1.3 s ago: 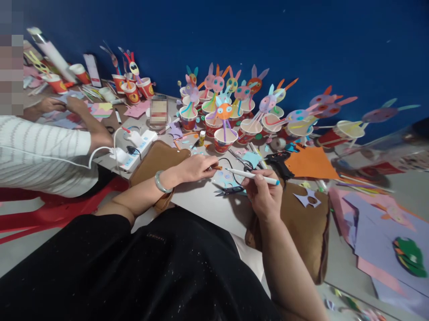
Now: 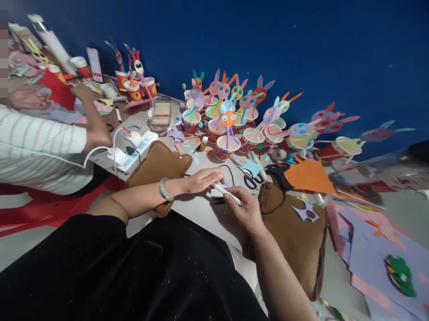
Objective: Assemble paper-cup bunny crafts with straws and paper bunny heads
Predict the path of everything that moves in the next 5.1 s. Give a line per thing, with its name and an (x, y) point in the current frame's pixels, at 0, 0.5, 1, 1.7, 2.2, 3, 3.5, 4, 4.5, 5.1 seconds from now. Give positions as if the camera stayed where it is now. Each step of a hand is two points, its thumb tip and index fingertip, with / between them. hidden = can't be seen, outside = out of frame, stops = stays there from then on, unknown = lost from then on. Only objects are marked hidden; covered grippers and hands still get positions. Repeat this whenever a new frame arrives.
white marker pen: (227, 193) (225, 197) (216, 175) (200, 157) stops
left hand: (225, 174)/(221, 185) (222, 183)/(224, 189) (211, 162)/(212, 168) (196, 159)/(194, 160) (219, 171)/(219, 175) (220, 179)/(221, 180) (220, 178)/(221, 180) (222, 175)/(224, 175) (230, 170)/(228, 165) (230, 165)/(230, 169)
right hand: (224, 193)/(222, 192) (219, 197)/(220, 199) (243, 190)/(240, 186) (245, 210)/(244, 209) (231, 182)/(229, 182) (229, 187)/(229, 188) (229, 184)/(229, 188) (233, 171)/(235, 175) (235, 165)/(239, 169) (233, 165)/(239, 172)

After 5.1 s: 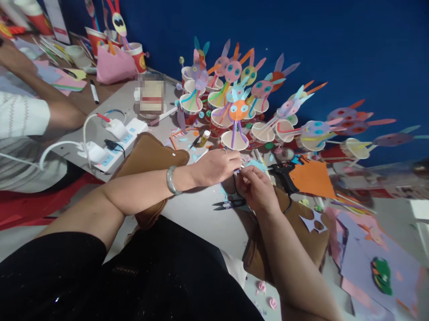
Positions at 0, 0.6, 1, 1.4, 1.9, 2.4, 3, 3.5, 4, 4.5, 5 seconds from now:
small lavender paper circle: (239, 169) (237, 170) (231, 179) (229, 179) (227, 179) (229, 180) (229, 178) (229, 179) (226, 179) hidden hidden
left hand: (234, 167)/(234, 171) (232, 174)/(238, 168) (219, 179)/(220, 178) (219, 178)/(220, 179) (219, 180)/(220, 180) (225, 180)/(226, 179) (225, 177)/(226, 176) (224, 176)/(228, 177) (219, 175)/(220, 179) (218, 172)/(217, 174) (218, 172)/(219, 172)
right hand: (239, 168)/(244, 175) (235, 172)/(239, 177) (228, 177)/(234, 183) (230, 181)/(232, 184) (232, 181)/(235, 179) (227, 180)/(225, 178) (227, 178)/(227, 181) (224, 178)/(229, 183) (221, 180)/(227, 183) (268, 170)/(271, 169) (278, 181)/(292, 175)

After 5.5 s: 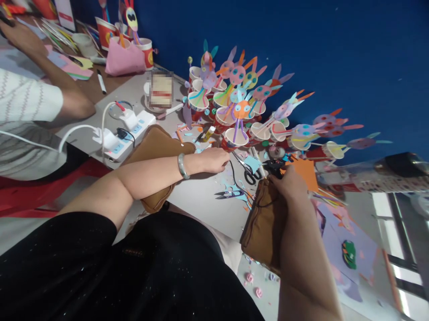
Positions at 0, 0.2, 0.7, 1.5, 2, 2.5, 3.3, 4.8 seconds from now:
black hot glue gun: (274, 168) (275, 168) (295, 172) (295, 169) (296, 170) (271, 170) (242, 149) (247, 151)
orange paper sheet: (305, 173) (305, 173) (286, 180) (262, 165) (245, 164) (247, 164) (244, 170) (373, 216)
left hand: (221, 166)/(222, 167) (223, 166)/(223, 166) (222, 164)/(222, 166) (223, 166)/(222, 168) (228, 167)/(224, 169) (238, 181)/(236, 172) (256, 170)/(237, 164) (250, 170)/(237, 164)
right hand: (268, 175)/(279, 170) (272, 175)/(282, 168) (289, 181)/(303, 173) (286, 176)/(293, 173) (270, 173)/(274, 177) (256, 177)/(268, 171) (253, 181)/(250, 173) (376, 230)/(373, 233)

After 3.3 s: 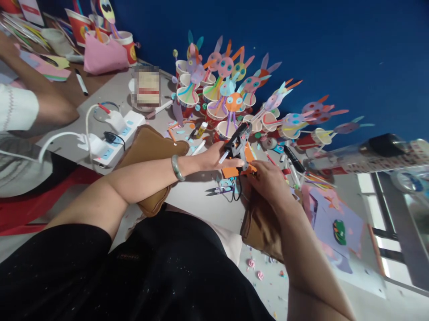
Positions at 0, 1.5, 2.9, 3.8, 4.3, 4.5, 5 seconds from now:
black hot glue gun: (236, 144) (235, 145) hidden (256, 169) (243, 175) stops
orange paper sheet: (239, 164) (359, 196) (321, 201) stops
left hand: (251, 163)/(232, 159) (245, 164)/(232, 159) (227, 178)/(229, 178) (217, 179)/(219, 182) stops
right hand: (248, 174)/(245, 166) (364, 209)/(361, 212) unknown

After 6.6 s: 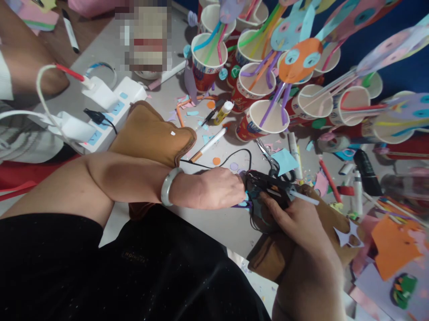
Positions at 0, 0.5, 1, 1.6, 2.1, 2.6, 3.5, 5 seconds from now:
black hot glue gun: (269, 188) (269, 189) (268, 188) (269, 188) (275, 187) (291, 170) (283, 171) (292, 172)
left hand: (233, 184)/(234, 178) (233, 184)/(235, 178) (232, 184)/(234, 180) (232, 185)/(232, 185) (231, 186)/(230, 190) unknown
right hand: (260, 192)/(282, 214) (260, 192)/(281, 211) (260, 192)/(280, 211) (260, 192)/(281, 212) (267, 193)/(276, 202) (289, 184)/(300, 167) (278, 178)/(285, 167) (257, 182)/(253, 183)

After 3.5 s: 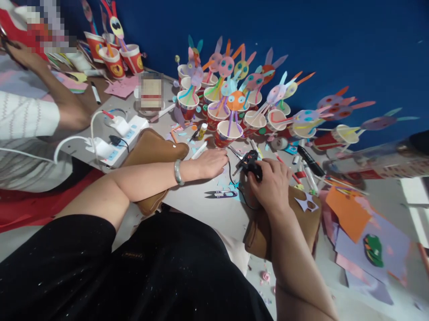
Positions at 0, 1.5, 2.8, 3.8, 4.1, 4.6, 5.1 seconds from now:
small lavender paper circle: hidden hidden hidden (234, 174) (234, 175) (246, 168) (262, 161)
left hand: (223, 167)/(220, 165) (221, 167)/(221, 168) (221, 167)/(222, 168) (233, 170)/(228, 171) (234, 171)/(229, 171) (248, 162)/(232, 166) (260, 153)/(240, 154)
right hand: (250, 171)/(253, 162) (236, 175)/(234, 177) (225, 179)/(225, 175) (235, 177)/(236, 179) (236, 180)/(232, 180) (247, 170)/(247, 172) (264, 163)/(270, 175)

